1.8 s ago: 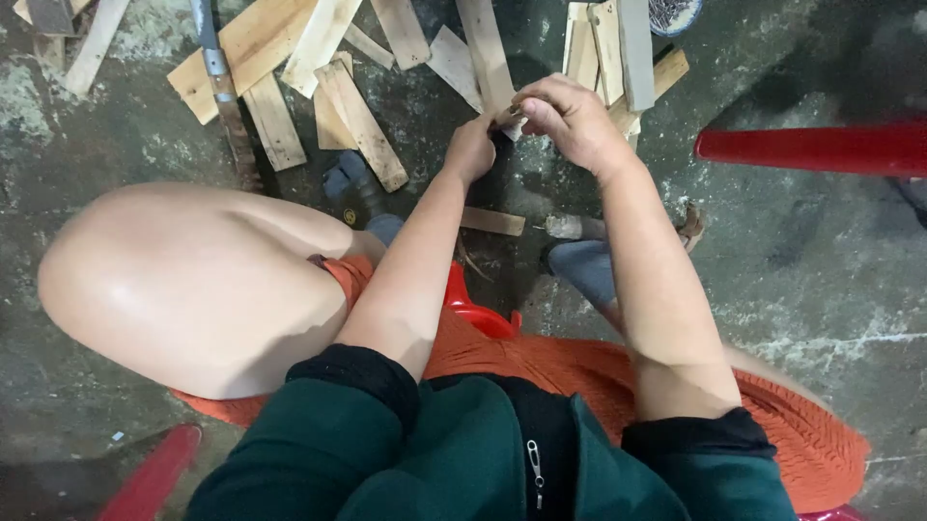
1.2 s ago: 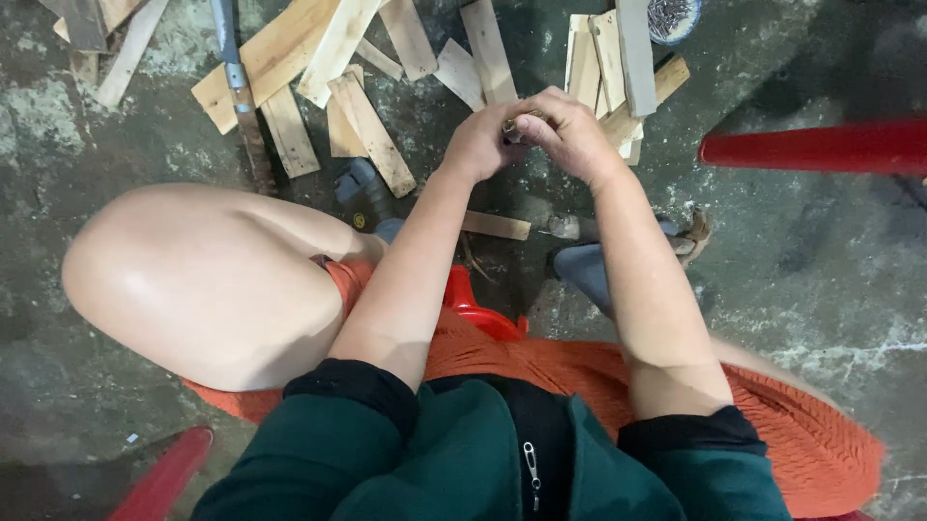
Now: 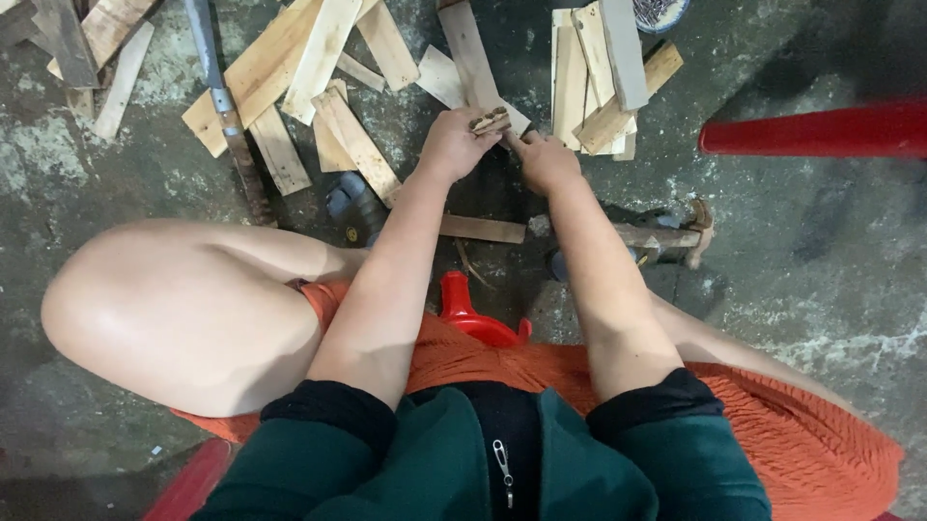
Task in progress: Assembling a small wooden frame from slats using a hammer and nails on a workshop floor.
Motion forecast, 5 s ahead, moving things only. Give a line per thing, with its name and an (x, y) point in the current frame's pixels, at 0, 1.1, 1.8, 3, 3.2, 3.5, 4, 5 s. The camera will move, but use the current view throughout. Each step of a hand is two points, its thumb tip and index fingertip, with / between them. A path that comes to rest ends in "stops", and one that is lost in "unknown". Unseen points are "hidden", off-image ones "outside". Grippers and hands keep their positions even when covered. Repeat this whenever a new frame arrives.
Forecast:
claw hammer with wooden handle: (637, 236) (637, 236) (637, 236) (573, 229) (561, 260) (544, 243) (529, 242) (520, 227)
partly assembled wooden slat frame: (477, 80) (477, 76) (478, 81) (466, 66) (465, 67) (461, 64) stops
left hand: (499, 132)/(491, 123) (500, 128)/(497, 113) (496, 137)/(499, 123) (496, 136)/(500, 124) (492, 140)/(499, 128) (496, 133)/(495, 131) (489, 130)/(486, 144) (489, 130)/(487, 138)
right hand: (534, 159)/(506, 133) (523, 168)/(506, 140) (546, 169)/(537, 123) (551, 229)/(566, 194) (524, 269)/(568, 216) (515, 250)/(549, 212) (506, 245)/(534, 220) (501, 236)/(533, 209)

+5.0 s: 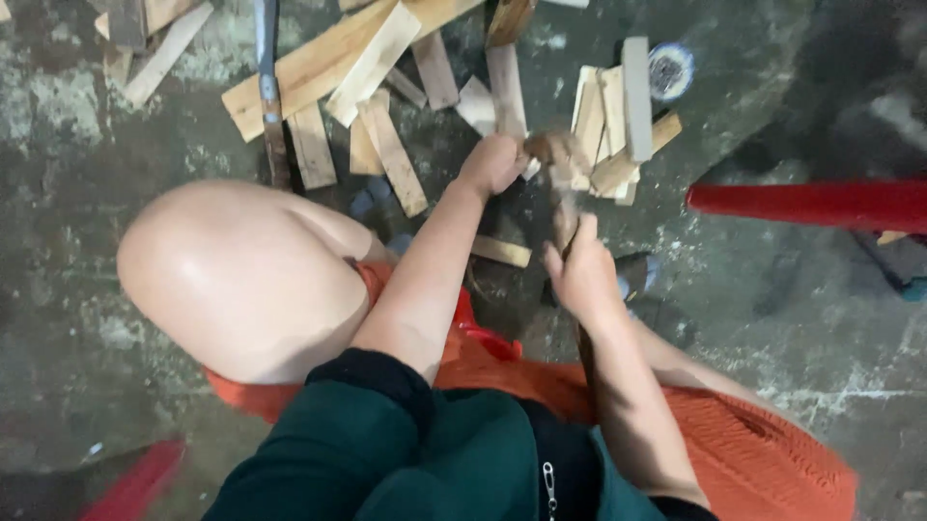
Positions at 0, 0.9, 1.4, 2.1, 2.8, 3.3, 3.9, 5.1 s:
claw hammer with wooden handle: (568, 239) (572, 234) (643, 265) (647, 236) (635, 249) (635, 258) (640, 256) (768, 211)
partly assembled wooden slat frame: (507, 94) (507, 92) (505, 99) (505, 105) (520, 126) (564, 123) (600, 64) (535, 165)
left hand: (524, 158)/(519, 165) (527, 157)/(522, 157) (521, 163)/(512, 167) (539, 163)/(529, 170) (448, 77)/(483, 77) (555, 40)/(578, 37) (651, 93)/(643, 77) (724, 194)/(772, 131)
right hand: (541, 248)/(572, 228) (551, 246)/(577, 227) (603, 262)/(648, 234) (608, 238)/(643, 220) (616, 255)/(645, 250) (613, 259)/(631, 255) (620, 248)/(627, 241) (712, 182)/(758, 195)

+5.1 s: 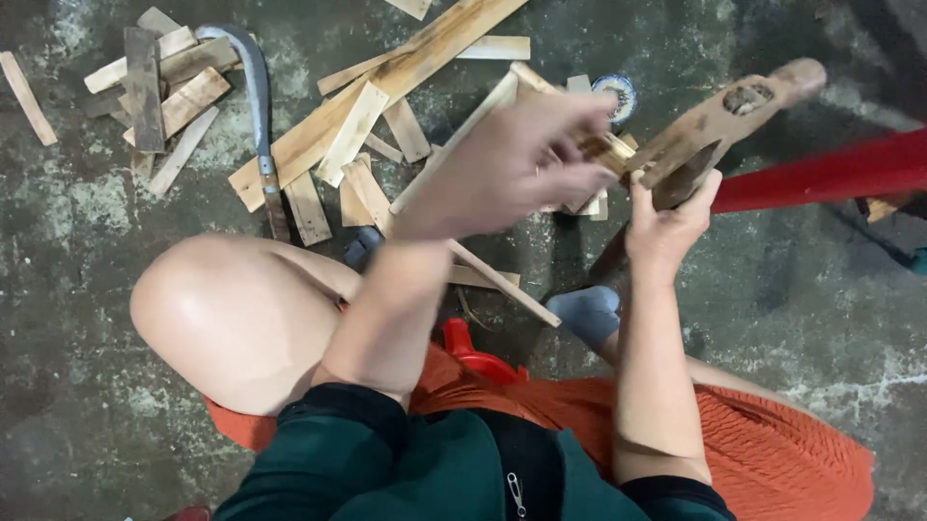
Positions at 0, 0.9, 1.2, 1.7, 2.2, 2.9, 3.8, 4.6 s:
claw hammer with wooden handle: (674, 188) (553, 216) (594, 233) (586, 250) (574, 249) (568, 268) (572, 241) (575, 231)
partly assembled wooden slat frame: (485, 188) (466, 138) (473, 138) (497, 142) (502, 172) (499, 208) (493, 182) (498, 183)
left hand: (602, 171)/(624, 115) (491, 177)/(487, 184) (489, 172)/(487, 183) (508, 182)/(504, 193) (505, 184)/(506, 198) (518, 196)/(505, 166) (516, 180)/(513, 167) (526, 170)/(522, 159)
right hand: (640, 177)/(681, 181) (538, 176)/(563, 160) (580, 222)/(586, 201) (572, 236)/(581, 225) (558, 227)/(576, 214) (556, 232)/(572, 224) (559, 232)/(575, 226) (563, 227)/(579, 220)

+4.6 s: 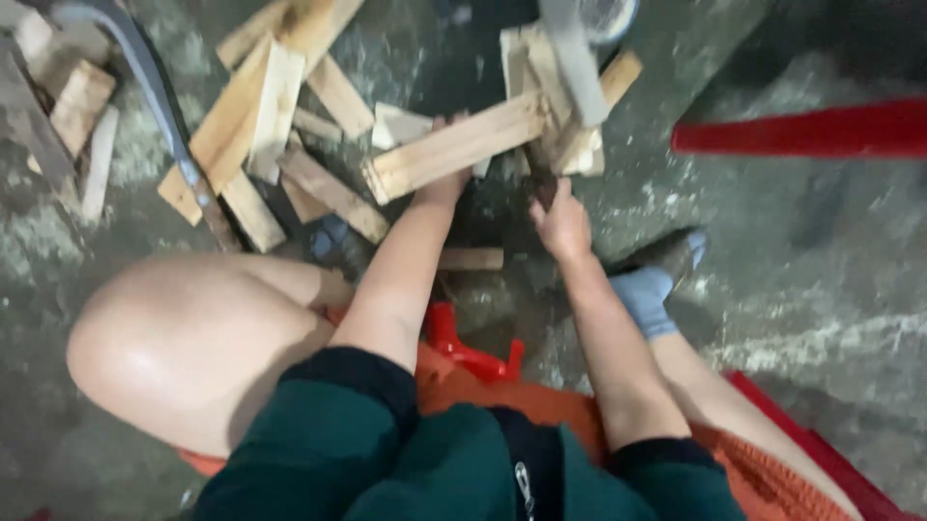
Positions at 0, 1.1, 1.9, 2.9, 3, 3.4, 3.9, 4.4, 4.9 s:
claw hammer with wooden handle: (550, 203) (586, 214) (900, 333) outside outside outside outside outside outside
partly assembled wooden slat frame: (456, 148) (450, 143) (466, 124) (463, 225) (460, 220) (482, 281) (512, 304) (491, 364) (486, 401)
left hand: (486, 130)/(484, 110) (460, 117)/(481, 95) (539, 152)/(578, 103) (578, 303)/(597, 280) (581, 291)/(603, 267) (624, 334)/(621, 327) (617, 284)/(631, 290) (624, 388)/(633, 376) (622, 437)/(613, 424)
right hand: (534, 201)/(555, 186) (571, 204)/(600, 194) (763, 298)/(819, 254) outside outside unknown

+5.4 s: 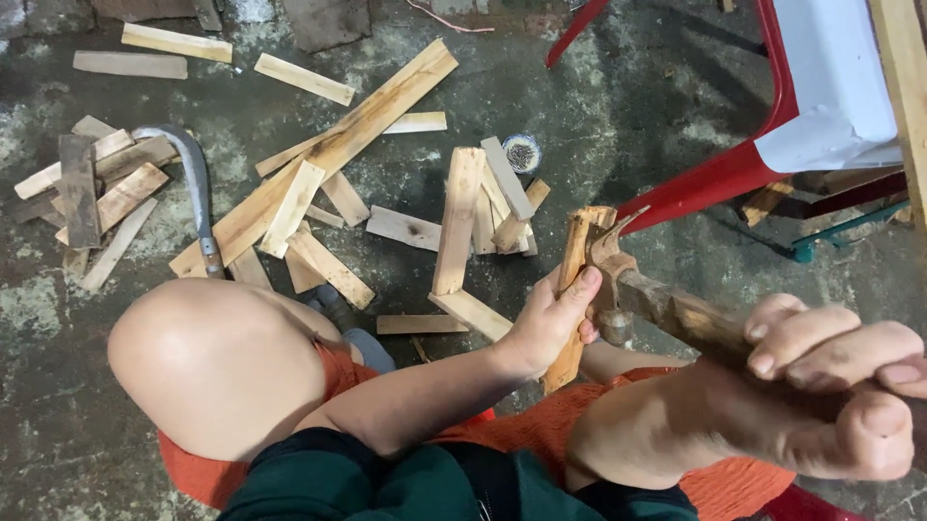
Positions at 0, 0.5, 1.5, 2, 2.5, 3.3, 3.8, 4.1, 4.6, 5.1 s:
claw hammer with wooden handle: (731, 336) (707, 228) (563, 259) (551, 264) (533, 246) stops
partly assembled wooden slat frame: (500, 287) (449, 230) (426, 197) (417, 199) (414, 196) (424, 223) stops
short brown wooden slat: (420, 324) (420, 324) (420, 324) (420, 324) (420, 324) (420, 324) (420, 324) (420, 324) (420, 324) (421, 296)
left hand: (594, 272)/(588, 291) (573, 235)/(557, 229) (513, 235)/(519, 215) (505, 238)/(513, 217) (504, 239)/(515, 205) (397, 219)/(380, 165) (391, 210)/(393, 185) (386, 212)/(390, 187) (389, 208)/(388, 182) (394, 213)/(388, 184)
right hand: (877, 411)/(868, 376) (786, 189)/(774, 202) (540, 261)/(570, 262) (544, 274)/(550, 273) (539, 201)/(534, 182) (476, 241)/(478, 208) (478, 242)/(480, 211) (473, 241)/(475, 209) (454, 323)/(464, 308) (465, 326)/(453, 311)

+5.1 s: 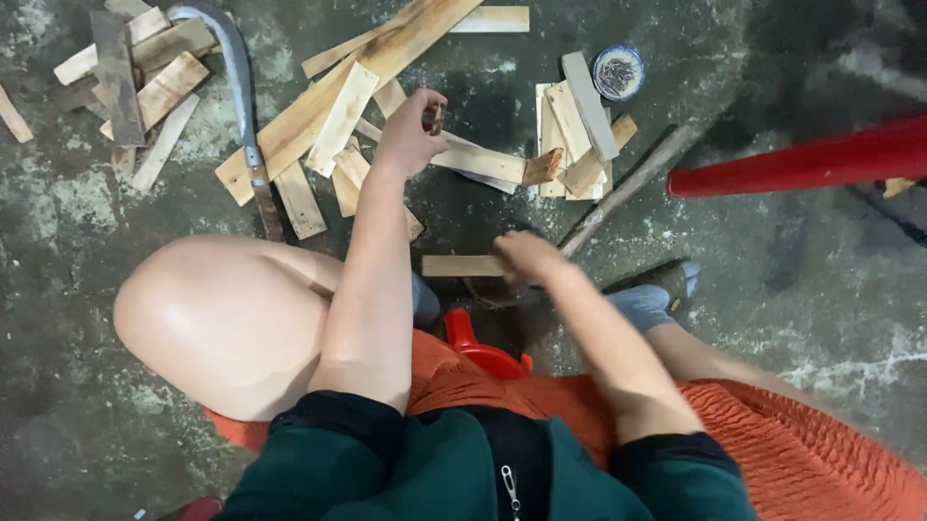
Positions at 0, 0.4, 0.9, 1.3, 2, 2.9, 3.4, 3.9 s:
claw hammer with wooden handle: (616, 198) (616, 198) (616, 198) (616, 198) (616, 198) (613, 196) (643, 158) outside
partly assembled wooden slat frame: (482, 159) (481, 162) (478, 165) (482, 165) (491, 163) (504, 171) (485, 176) (486, 181)
short brown wooden slat: (471, 266) (511, 125) (492, 138) (505, 139) (480, 176) stops
left hand: (447, 143)/(444, 105) (442, 145)/(447, 102) (447, 138)/(464, 96) (450, 136)/(462, 94) (451, 99)/(459, 75) (583, 127)/(604, 105) (501, 49)/(585, 77) (591, 116)/(643, 130)
right hand: (510, 276)/(500, 257) (549, 175)/(554, 134) (547, 174)/(538, 136) (594, 165)/(584, 157) (561, 168)/(557, 166) (586, 201)/(634, 207) (618, 174)/(664, 162) outside

